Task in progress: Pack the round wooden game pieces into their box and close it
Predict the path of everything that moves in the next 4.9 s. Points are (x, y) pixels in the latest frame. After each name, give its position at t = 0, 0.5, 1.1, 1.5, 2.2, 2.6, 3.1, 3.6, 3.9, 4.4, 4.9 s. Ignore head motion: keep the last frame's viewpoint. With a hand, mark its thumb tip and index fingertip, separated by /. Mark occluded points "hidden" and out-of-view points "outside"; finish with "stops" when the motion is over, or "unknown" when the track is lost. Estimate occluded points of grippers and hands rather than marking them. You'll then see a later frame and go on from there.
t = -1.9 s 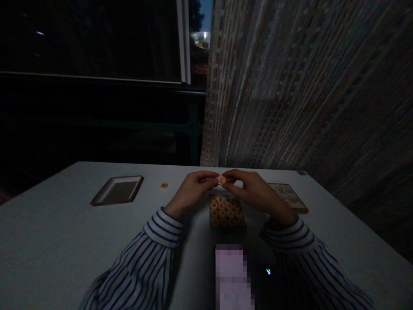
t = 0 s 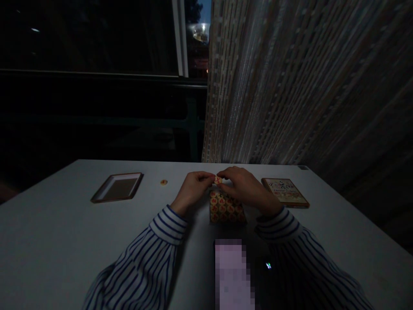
round wooden game piece: (218, 180) (220, 180) (222, 185) (222, 189) (223, 192) stops
left hand: (216, 178)/(218, 178) (212, 181)/(215, 180) (209, 191)/(210, 191) (209, 194)/(209, 197) (206, 195)/(206, 197) (206, 195)/(207, 197) (205, 195)/(207, 196) (206, 195)/(209, 194) stops
right hand: (219, 185)/(216, 176) (222, 184)/(218, 176) (222, 187)/(220, 184) (222, 192)/(222, 188) (224, 194)/(225, 194) stops

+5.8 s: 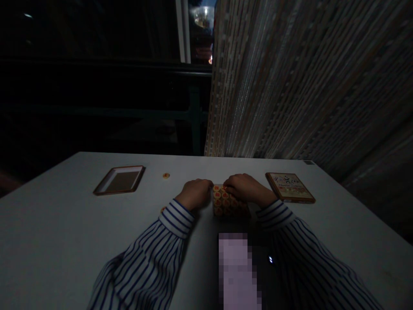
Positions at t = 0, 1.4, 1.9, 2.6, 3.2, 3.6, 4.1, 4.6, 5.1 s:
round wooden game piece with dark character: (166, 176) (166, 176) (166, 176) (166, 176) (166, 176) (164, 175) (162, 175) (163, 175) (160, 165)
left hand: (209, 189)/(213, 188) (211, 190)/(215, 188) (212, 190)/(215, 188) (207, 179)/(211, 175) (178, 160)/(179, 156) (161, 161)/(161, 156) (166, 176)/(164, 171) (168, 174)/(168, 179) (165, 167)/(166, 161)
right hand: (227, 189)/(226, 189) (230, 195)/(224, 195) (231, 195)/(225, 194) (235, 172)/(234, 174) (233, 170)/(232, 172) (227, 171)/(224, 170) (193, 167)/(192, 164) (185, 173)/(184, 170) (183, 174)/(182, 171)

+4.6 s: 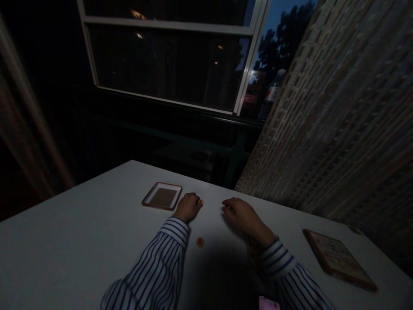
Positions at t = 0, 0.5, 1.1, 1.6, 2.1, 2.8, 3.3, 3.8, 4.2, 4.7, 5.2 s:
round wooden game piece with dark character: (200, 202) (202, 192) (210, 181) (222, 183) (237, 194) (244, 204) (259, 200) (262, 207) (266, 214) (268, 217) (267, 217)
left hand: (203, 202)/(200, 206) (204, 195)/(204, 189) (214, 183)/(211, 178) (226, 187)/(223, 178) (241, 200)/(239, 189) (251, 210)/(245, 201) (268, 204)/(259, 197) (271, 210)/(265, 208) (272, 210)/(268, 213) (271, 216)/(273, 219) (267, 216)/(265, 214)
right hand: (225, 208)/(222, 204) (224, 208)/(221, 204) (225, 207)/(221, 202) (240, 206)/(235, 199) (257, 215)/(250, 207) (273, 214)/(266, 205) (281, 212)/(272, 203) (277, 212)/(270, 205) (279, 213)/(270, 207) (275, 219)/(267, 214) (273, 222)/(266, 216)

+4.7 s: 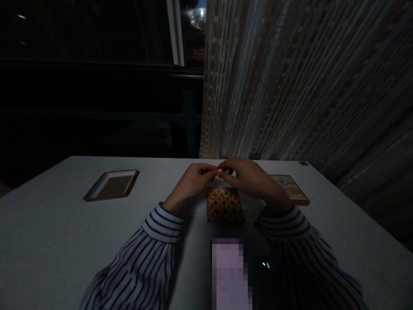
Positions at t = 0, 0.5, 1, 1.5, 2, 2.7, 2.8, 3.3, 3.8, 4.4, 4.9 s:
round wooden game piece with dark character: (219, 173) (219, 174) (219, 176) (222, 178) (227, 180) (229, 187) (230, 187) (229, 189) stops
left hand: (219, 172)/(223, 174) (217, 173)/(217, 172) (217, 174)/(217, 174) (218, 176)/(219, 176) (211, 179)/(214, 177) (211, 185)/(212, 187) stops
right hand: (221, 173)/(217, 171) (221, 177)/(218, 173) (221, 179)/(218, 175) (223, 182)/(222, 178) (228, 184)/(227, 180) (233, 189)/(230, 188) (233, 190)/(231, 189) (232, 191)/(229, 189) stops

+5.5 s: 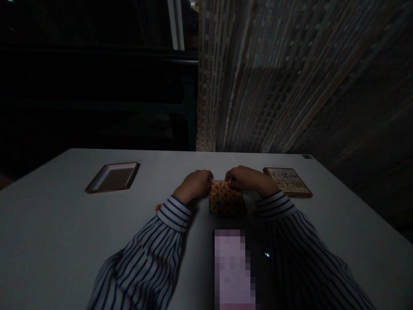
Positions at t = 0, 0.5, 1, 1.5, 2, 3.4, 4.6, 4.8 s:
left hand: (211, 181)/(213, 179) (210, 181)/(213, 178) (211, 181)/(213, 178) (214, 185)/(219, 184) (214, 186)/(220, 186) (209, 167)/(211, 162) (163, 183)/(164, 182) (165, 192)/(165, 191)
right hand: (234, 184)/(227, 182) (234, 185)/(227, 183) (234, 184)/(227, 182) (234, 185)/(226, 182) (234, 184)/(226, 182) (234, 167)/(234, 170) (227, 159)/(224, 162) (224, 159)/(222, 162)

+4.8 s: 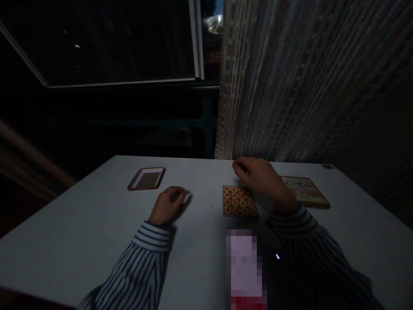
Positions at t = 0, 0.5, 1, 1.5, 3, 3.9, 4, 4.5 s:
round wooden game piece with red character: hidden (181, 206) (181, 206) (188, 199) (196, 199) (197, 196) (197, 196) (207, 194)
left hand: (187, 192)/(186, 192) (184, 213)/(183, 200) (183, 209)/(185, 203) (190, 203)/(192, 198) (197, 201)/(197, 196) (195, 196)/(200, 190) (196, 196)/(200, 190) (198, 197)/(201, 195)
right hand: (236, 167)/(234, 169) (217, 187)/(219, 189) (198, 208)/(199, 209) (201, 207)/(200, 206) (202, 201)/(201, 199) (201, 201)/(200, 194) (200, 202)/(200, 194) (209, 200)/(209, 193)

